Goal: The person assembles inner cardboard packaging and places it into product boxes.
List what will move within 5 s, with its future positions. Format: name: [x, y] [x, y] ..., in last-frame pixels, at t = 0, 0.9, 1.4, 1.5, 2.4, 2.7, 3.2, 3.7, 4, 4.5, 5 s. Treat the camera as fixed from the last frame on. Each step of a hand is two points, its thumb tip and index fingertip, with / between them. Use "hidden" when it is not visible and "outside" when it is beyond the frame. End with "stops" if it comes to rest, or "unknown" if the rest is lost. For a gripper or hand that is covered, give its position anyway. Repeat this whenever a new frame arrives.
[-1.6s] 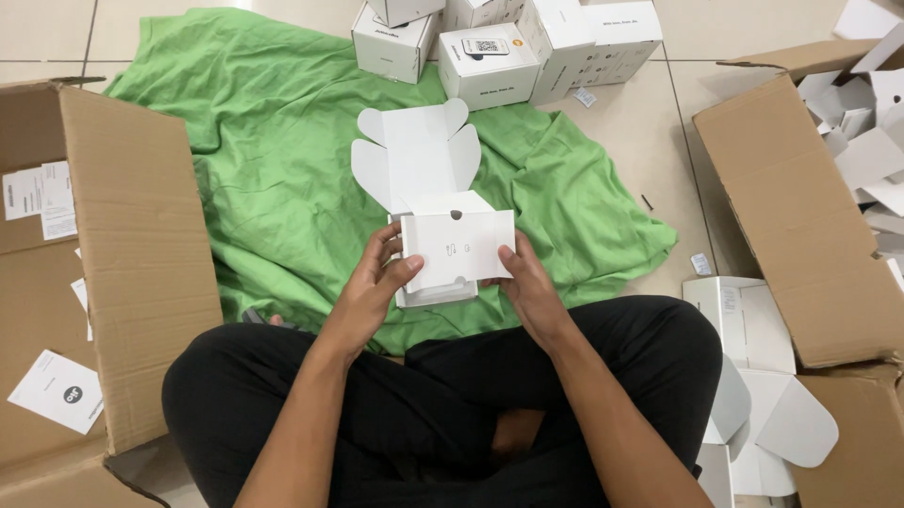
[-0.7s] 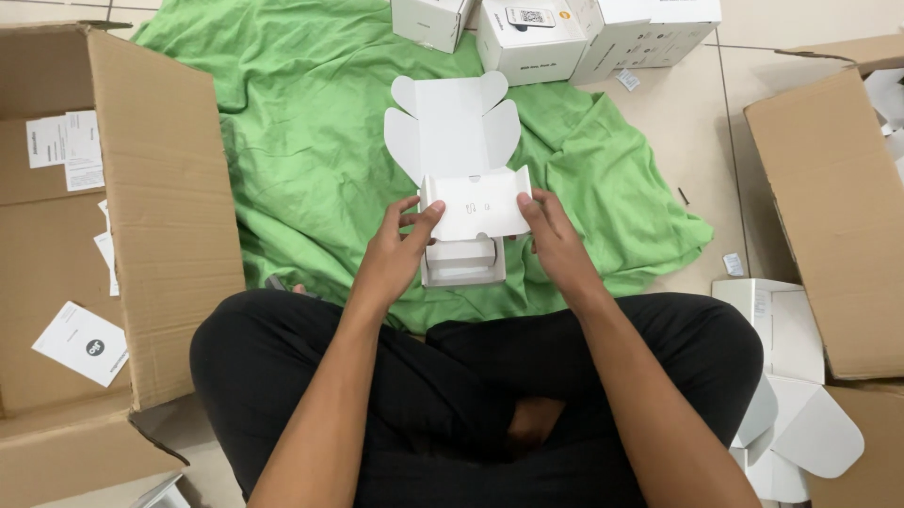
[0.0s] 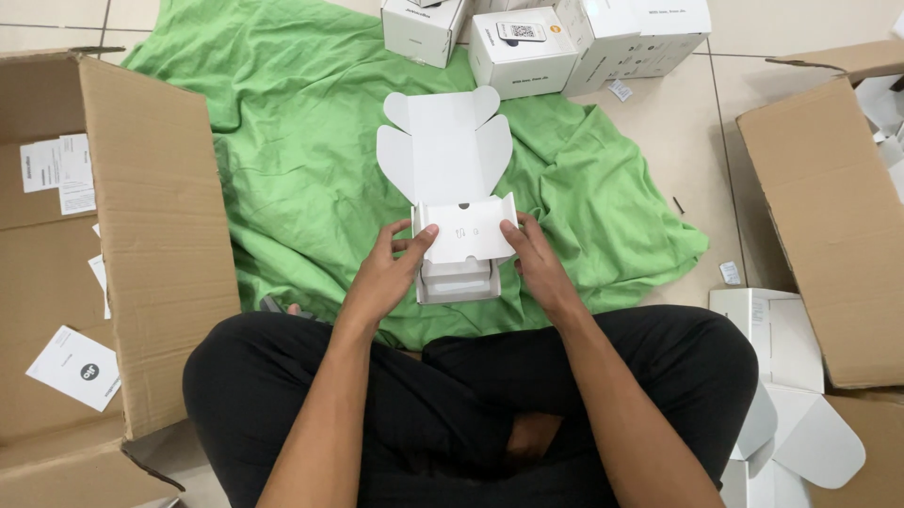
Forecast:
white folded cardboard insert: [465, 234] [458, 255] [454, 228] [455, 229] [478, 247] [472, 245] [467, 248] [460, 243] stops
left hand: [434, 229]/[407, 224] [447, 267]/[459, 227] [408, 212]/[398, 200] [407, 212]/[399, 201] [422, 220]/[431, 233] [423, 226]/[409, 224] [424, 224]/[410, 226] [417, 222]/[405, 226] [421, 224]/[406, 229] [433, 295]/[403, 203] [427, 274]/[422, 202]
right hand: [511, 226]/[502, 220] [478, 281]/[514, 191] [504, 230]/[499, 206] [504, 229]/[502, 207] [536, 215]/[505, 203] [526, 216]/[502, 214] [515, 219]/[492, 221] [507, 223]/[496, 213] [503, 222]/[497, 209] [510, 215]/[499, 208] [513, 211]/[490, 212]

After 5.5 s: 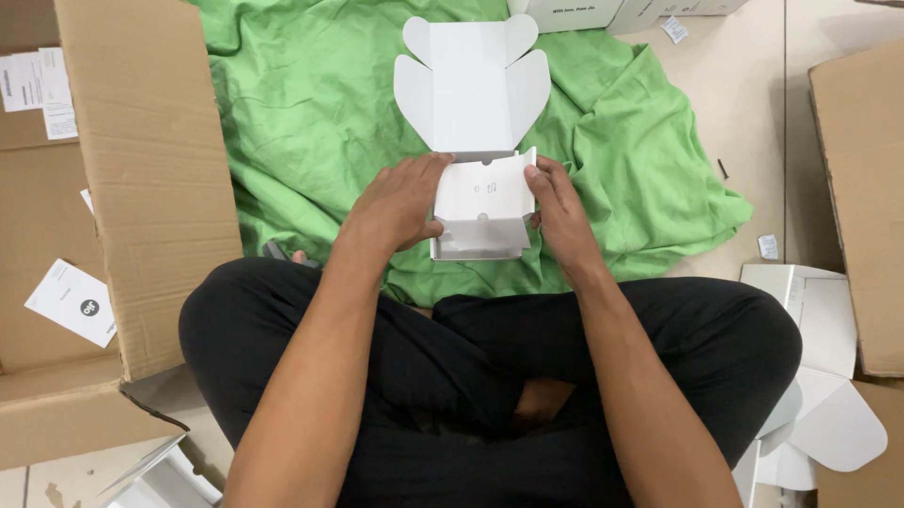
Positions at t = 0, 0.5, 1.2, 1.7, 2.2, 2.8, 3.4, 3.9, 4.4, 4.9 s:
left hand: [439, 235]/[447, 158] [435, 240]/[445, 166] [429, 240]/[441, 167] [432, 240]/[446, 167] [436, 238]/[446, 164] [434, 242]/[442, 164] [434, 245]/[442, 160] [460, 261]/[447, 160] [463, 254]/[488, 167] [471, 253]/[504, 165]
right hand: [535, 172]/[523, 162] [521, 177]/[521, 162] [511, 241]/[519, 148] [512, 242]/[532, 146] [516, 239]/[525, 150] [511, 241]/[519, 156] [510, 242]/[518, 161] [508, 242]/[508, 160] [508, 243]/[521, 164] [510, 245]/[520, 169]

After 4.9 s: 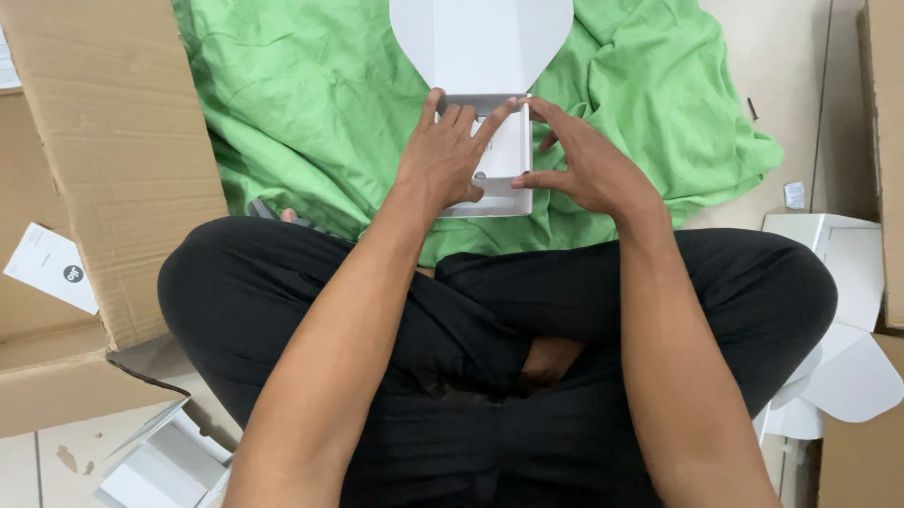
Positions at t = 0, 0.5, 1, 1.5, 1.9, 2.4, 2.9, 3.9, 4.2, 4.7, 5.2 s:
white folded cardboard insert: [497, 152] [496, 155] [492, 157] [490, 156] [491, 156] [491, 153] [488, 156] [489, 143] [488, 142] [489, 133] [474, 135]
left hand: [470, 200]/[509, 96] [455, 189]/[499, 104] [464, 208]/[495, 103] [453, 201]/[494, 105] [447, 190]/[487, 108] [449, 195]/[485, 102] [454, 189]/[482, 120] [463, 143]/[471, 103] [461, 153]/[474, 116] [458, 145]/[469, 106] [441, 172]/[411, 104]
right hand: [515, 191]/[528, 99] [518, 192]/[525, 98] [519, 193]/[522, 95] [520, 188]/[513, 98] [522, 191]/[511, 102] [521, 187]/[510, 122] [514, 194]/[514, 164] [510, 176]/[510, 134] [513, 173]/[510, 134] [518, 161]/[510, 133] [516, 166]/[517, 106]

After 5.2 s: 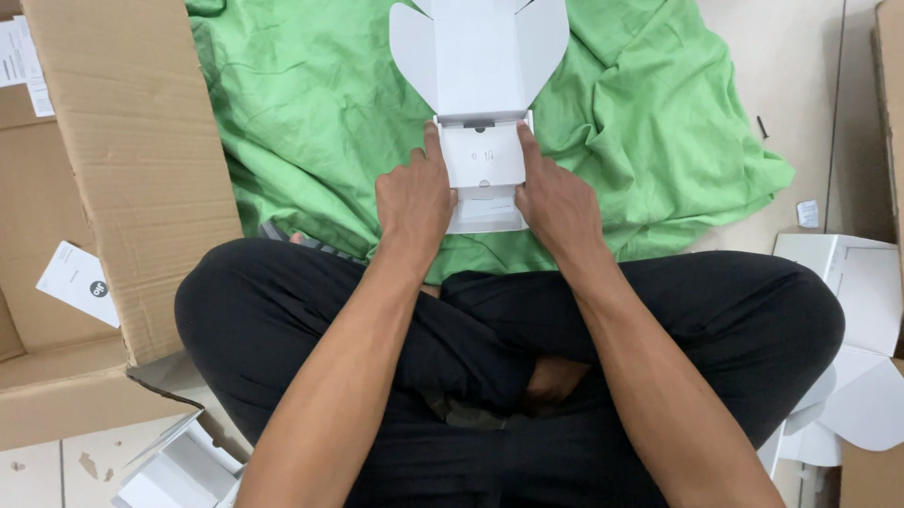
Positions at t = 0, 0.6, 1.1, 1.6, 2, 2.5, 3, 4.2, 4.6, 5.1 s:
white folded cardboard insert: [482, 159] [490, 162] [486, 156] [484, 161] [481, 156] [476, 152] [465, 176] stops
white Jio product box with hinged lid: [483, 123] [483, 123] [483, 123] [483, 123] [483, 123] [483, 123] [483, 123] [489, 124] [489, 143] [491, 155]
left hand: [449, 194]/[421, 131] [442, 178]/[434, 129] [446, 176]/[435, 121] [444, 179]/[437, 122] [446, 181]/[441, 120] [475, 190]/[452, 108] [420, 75]/[363, 56] [445, 84]/[425, 58] [464, 137]/[444, 82] [465, 157]/[448, 99]
right hand: [521, 189]/[522, 132] [519, 187]/[528, 139] [521, 179]/[531, 138] [529, 180]/[540, 140] [511, 184]/[533, 144] [513, 186]/[535, 140] [561, 103]/[583, 86] [578, 91]/[565, 62] [544, 142]/[570, 85] [537, 163]/[554, 111]

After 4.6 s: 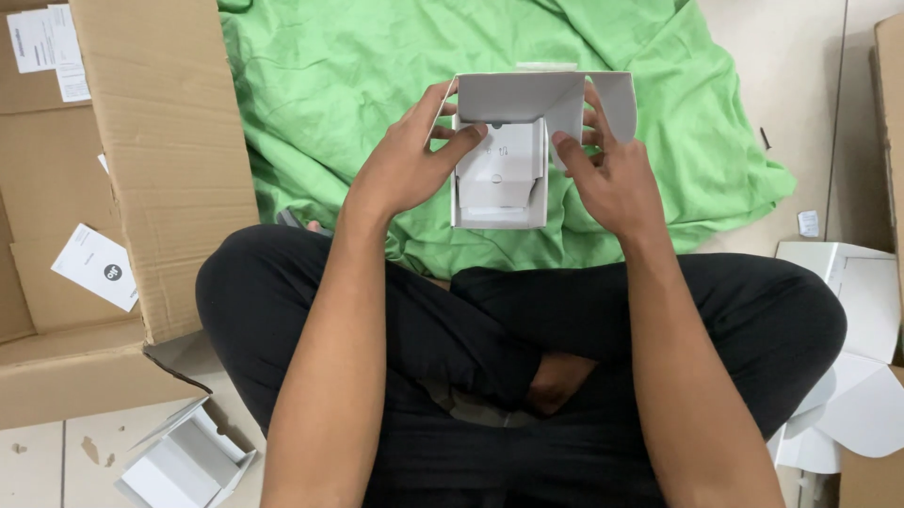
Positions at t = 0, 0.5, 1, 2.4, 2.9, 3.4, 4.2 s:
white Jio product box with hinged lid: [506, 138] [506, 150] [504, 157] [500, 176] [500, 176] [500, 157] [508, 139]
left hand: [482, 132]/[463, 78] [481, 152]/[466, 95] [461, 207]/[464, 98] [479, 191]/[448, 138] [471, 230]/[434, 161] [475, 203]/[451, 157] [469, 139]/[449, 168]
right hand: [558, 139]/[585, 84] [551, 159]/[569, 109] [540, 199]/[568, 113] [534, 206]/[540, 160] [529, 233]/[538, 182] [529, 204]/[548, 142] [561, 147]/[564, 183]

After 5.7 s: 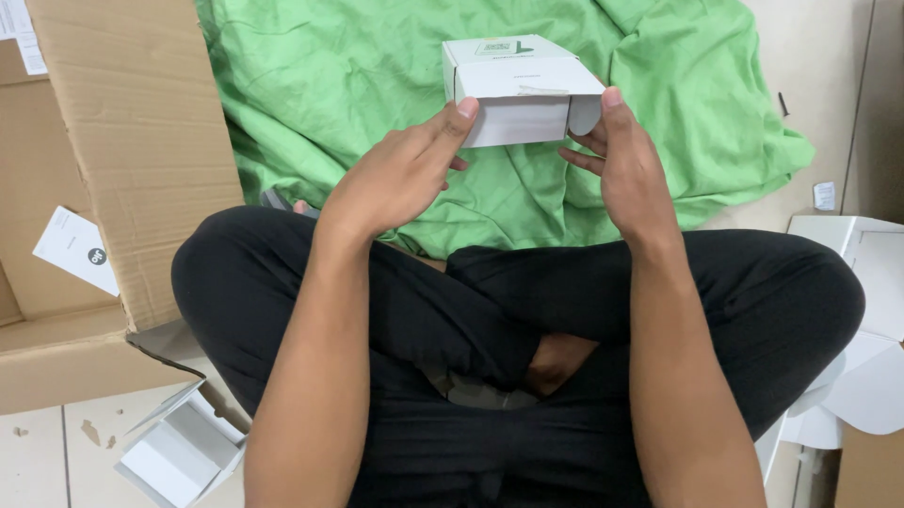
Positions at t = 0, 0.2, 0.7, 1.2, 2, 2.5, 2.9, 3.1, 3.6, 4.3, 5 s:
white Jio product box with hinged lid: [516, 92] [516, 92] [511, 89] [512, 79] [503, 88] [498, 122] [489, 108] [491, 107] [512, 59] hidden hidden
left hand: [471, 104]/[474, 104] [464, 108]/[470, 117] [454, 99]/[449, 146] [452, 133]/[441, 55] [456, 126]/[440, 93] [471, 120]/[446, 117] [464, 137]/[444, 100] [459, 138]/[439, 107] [458, 91]/[443, 51] [477, 52]/[454, 33] [495, 83]/[470, 57]
right hand: [621, 93]/[575, 94] [618, 93]/[580, 90] [607, 98]/[575, 80] [588, 103]/[575, 86] [552, 129]/[561, 109] [545, 131]/[547, 149] [530, 146]/[541, 140] [527, 145]/[538, 140] [554, 109]/[562, 93] outside [540, 93]/[556, 66]

